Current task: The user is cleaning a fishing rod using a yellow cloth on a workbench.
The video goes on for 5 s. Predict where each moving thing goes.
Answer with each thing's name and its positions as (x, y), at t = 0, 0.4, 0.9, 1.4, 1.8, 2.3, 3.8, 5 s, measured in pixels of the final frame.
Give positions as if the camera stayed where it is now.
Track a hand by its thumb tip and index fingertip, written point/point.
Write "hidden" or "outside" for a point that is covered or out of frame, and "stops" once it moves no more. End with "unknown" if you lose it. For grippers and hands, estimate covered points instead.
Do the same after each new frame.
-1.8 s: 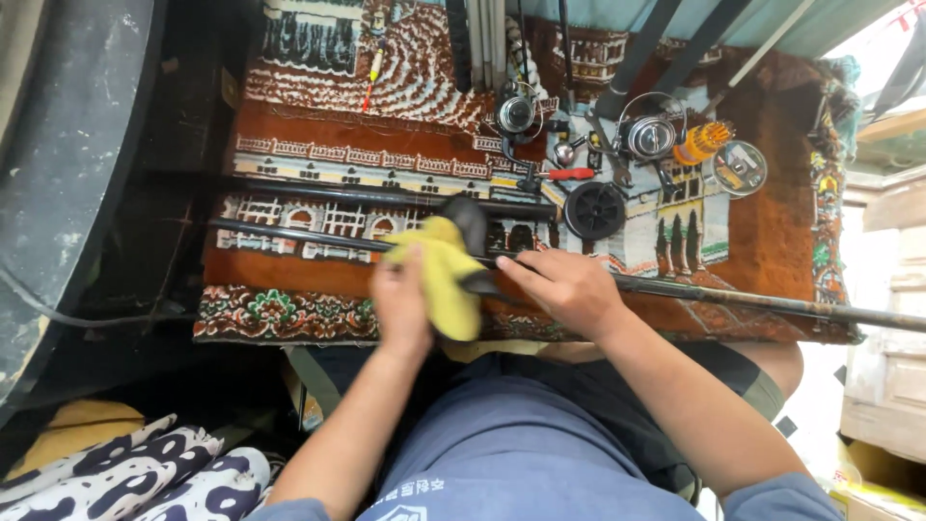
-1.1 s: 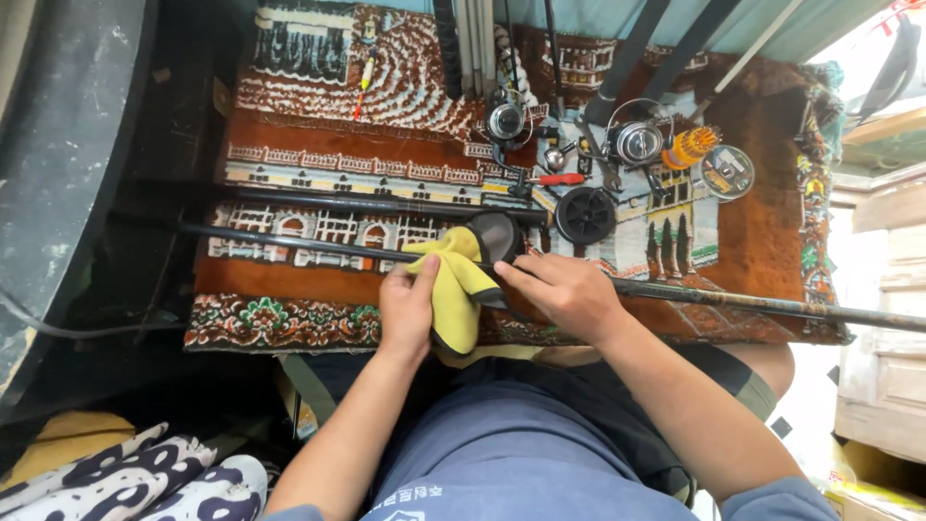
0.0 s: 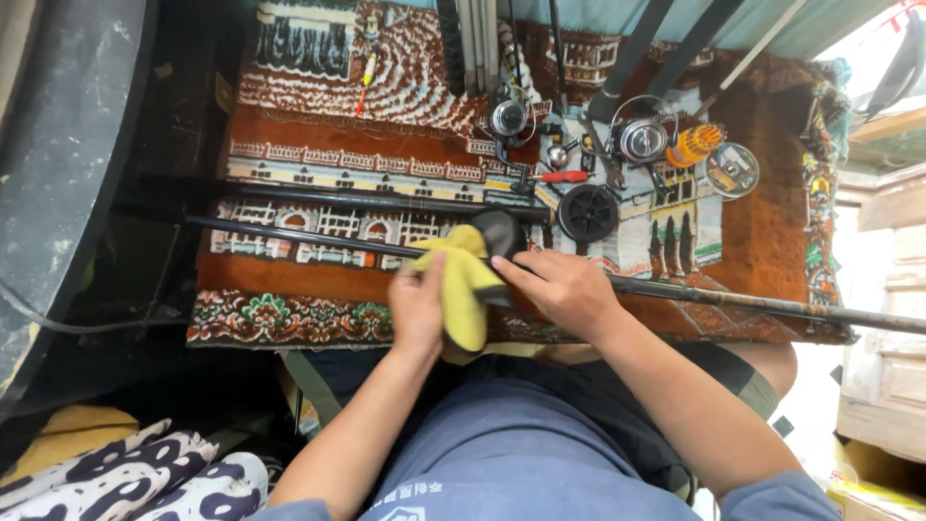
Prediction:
yellow and grey cloth: (463, 278) (467, 279) (488, 280) (472, 281) (474, 280) (461, 274) (440, 270) (461, 273)
black telescopic fishing rod: (622, 285) (621, 284) (623, 286) (639, 288) (654, 291) (648, 285) (623, 288) (623, 281)
left hand: (444, 253)/(443, 253) (451, 256)/(450, 255) (475, 264)/(470, 261) (453, 255)/(449, 252) (455, 257)/(451, 253) (441, 250)/(439, 249) (419, 243)/(416, 245) (439, 246)/(437, 240)

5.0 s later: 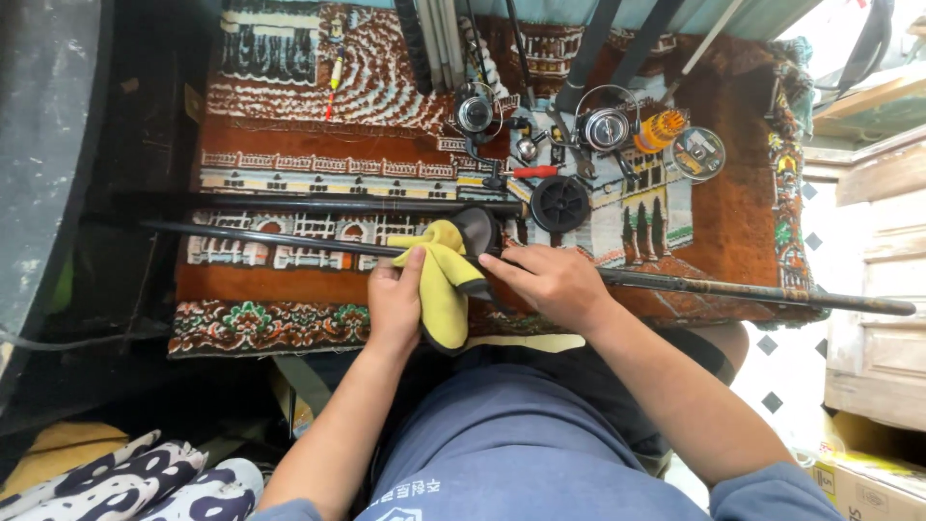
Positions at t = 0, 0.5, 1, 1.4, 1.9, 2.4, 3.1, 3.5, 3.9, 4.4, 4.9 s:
yellow and grey cloth: (444, 274) (465, 274) (462, 278) (470, 272) (474, 270) (457, 265) (473, 261) (475, 263) (469, 265) (468, 272) (473, 276)
black telescopic fishing rod: (605, 275) (598, 277) (600, 282) (599, 276) (603, 273) (604, 273) (627, 270) (646, 275) (659, 278) (659, 281) (653, 273)
left hand: (420, 248)/(419, 242) (445, 253)/(444, 246) (443, 256)/(445, 249) (458, 252)/(460, 253) (467, 244)/(461, 245) (442, 236)/(439, 235) (460, 234)/(457, 239) (465, 233)/(461, 244) (459, 230)/(454, 236) (461, 238)/(456, 240) (474, 248)/(465, 237)
right hand: (506, 272)/(487, 260) (502, 276)/(485, 266) (508, 281)/(484, 268) (507, 270)/(487, 262) (510, 265)/(492, 254) (511, 263)/(489, 248) (507, 259)/(491, 245) (505, 258)/(492, 247) (496, 257)/(484, 246) (503, 263)/(494, 257) (484, 240)/(474, 220)

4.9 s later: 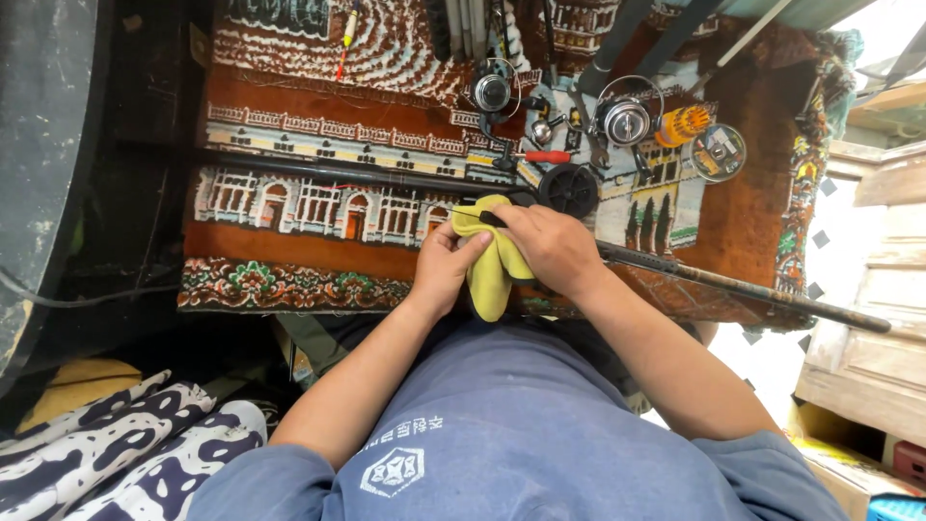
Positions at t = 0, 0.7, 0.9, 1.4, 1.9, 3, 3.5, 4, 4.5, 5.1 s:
yellow and grey cloth: (491, 259) (456, 234) (464, 248) (449, 241) (435, 237) (478, 250) (475, 246) (477, 248) (462, 248) (468, 244)
black telescopic fishing rod: (666, 266) (650, 263) (632, 265) (616, 263) (620, 265) (614, 270) (617, 264) (636, 259) (648, 271) (643, 269)
left hand: (492, 232)/(483, 221) (437, 201)/(431, 198) (444, 215)/(443, 208) (422, 207)/(427, 207) (407, 202)/(415, 202) (467, 218)/(471, 216) (460, 217)/(461, 215) (459, 213)/(461, 215) (436, 214)/(436, 211) (446, 212)/(444, 209)
right hand: (504, 226)/(495, 206) (505, 230)/(494, 216) (502, 239)/(483, 226) (513, 244)/(496, 226) (514, 249)/(504, 229) (522, 249)/(512, 239) (521, 249)/(516, 244) (534, 246)/(515, 233) (547, 252)/(523, 239) (540, 252)/(516, 234)

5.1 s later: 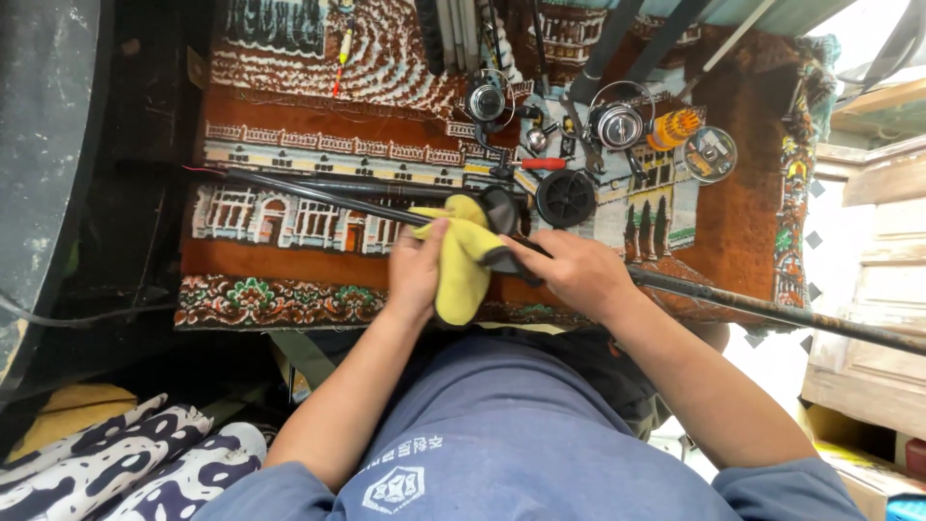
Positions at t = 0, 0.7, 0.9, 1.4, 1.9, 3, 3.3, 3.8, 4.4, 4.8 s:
yellow and grey cloth: (464, 252) (463, 251) (482, 256) (485, 264) (488, 267) (486, 260) (441, 246) (434, 250) (478, 257) (482, 269)
black telescopic fishing rod: (639, 275) (646, 274) (643, 276) (668, 281) (675, 284) (645, 277) (645, 273) (644, 279) (631, 271) (628, 274)
left hand: (443, 221)/(441, 217) (445, 217)/(440, 218) (472, 228)/(469, 232) (479, 233)/(473, 235) (479, 239)/(475, 237) (480, 238)/(472, 238) (414, 209)/(416, 206) (404, 204)/(416, 219) (467, 234)/(465, 238) (478, 232)/(480, 240)

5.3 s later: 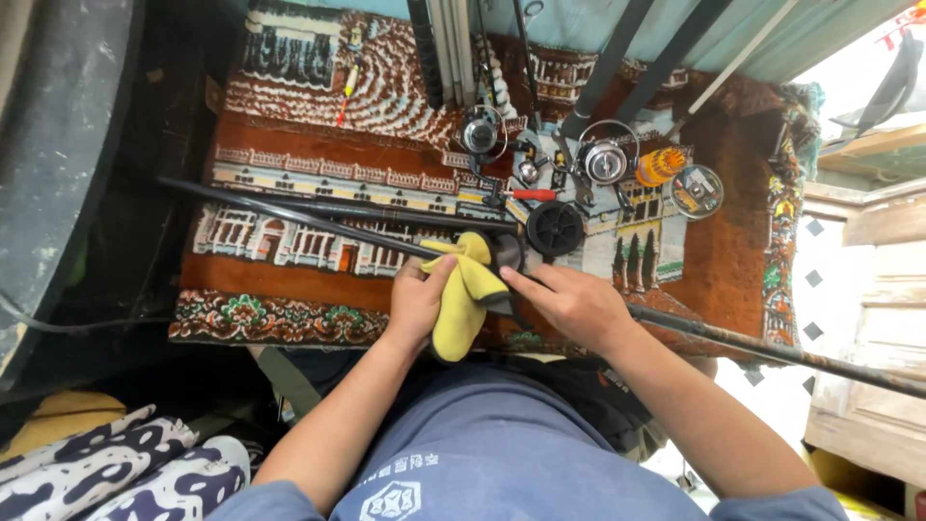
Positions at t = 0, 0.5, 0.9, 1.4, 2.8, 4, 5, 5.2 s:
yellow and grey cloth: (463, 289) (466, 290) (445, 285) (439, 275) (488, 297) (492, 305) (468, 276) (436, 264)
black telescopic fishing rod: (634, 311) (630, 306) (630, 308) (637, 311) (687, 320) (665, 315) (624, 297) (629, 296)
left hand: (453, 253)/(449, 258) (455, 258)/(453, 263) (423, 250)/(426, 255) (417, 244)/(418, 247) (485, 270)/(487, 267) (490, 279)/(483, 277) (445, 242)/(444, 238) (407, 232)/(409, 229)
right hand: (534, 290)/(508, 274) (526, 287)/(504, 271) (529, 290)/(504, 274) (534, 288)/(509, 272) (521, 296)/(497, 277) (509, 283)/(494, 271) (512, 281)/(507, 260) (520, 281)/(515, 261)

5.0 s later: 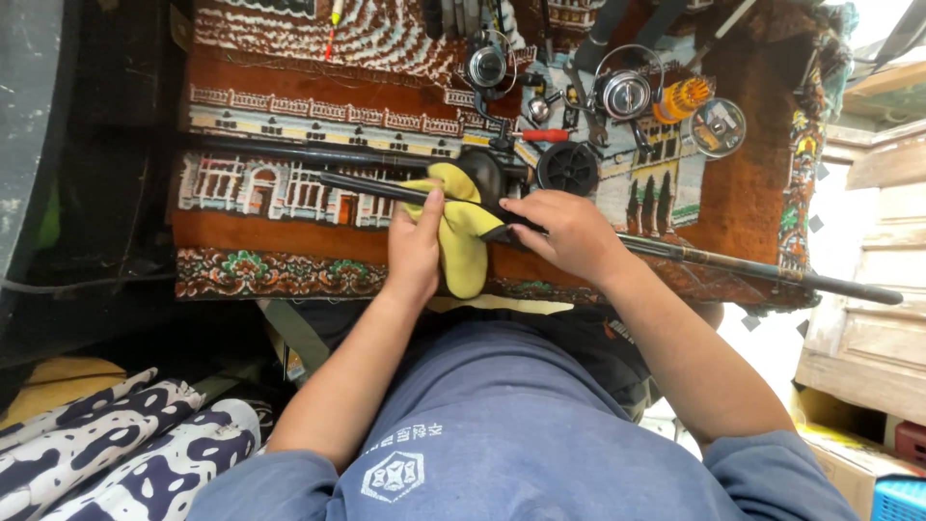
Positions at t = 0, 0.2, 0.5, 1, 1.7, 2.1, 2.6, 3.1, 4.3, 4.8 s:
yellow and grey cloth: (463, 224) (428, 212) (466, 230) (457, 231) (454, 229) (459, 227) (443, 224) (433, 223) (473, 247) (483, 247)
black telescopic fishing rod: (628, 242) (633, 241) (627, 243) (627, 243) (623, 243) (617, 239) (632, 236) (628, 235) (668, 244) (670, 242)
left hand: (438, 188)/(436, 183) (395, 177)/(398, 174) (446, 193)/(441, 187) (432, 191)/(436, 186) (432, 192)/(430, 188) (431, 185)/(437, 182) (417, 178)/(414, 181) (394, 179)/(402, 176) (453, 206)/(456, 199) (484, 216)/(472, 202)

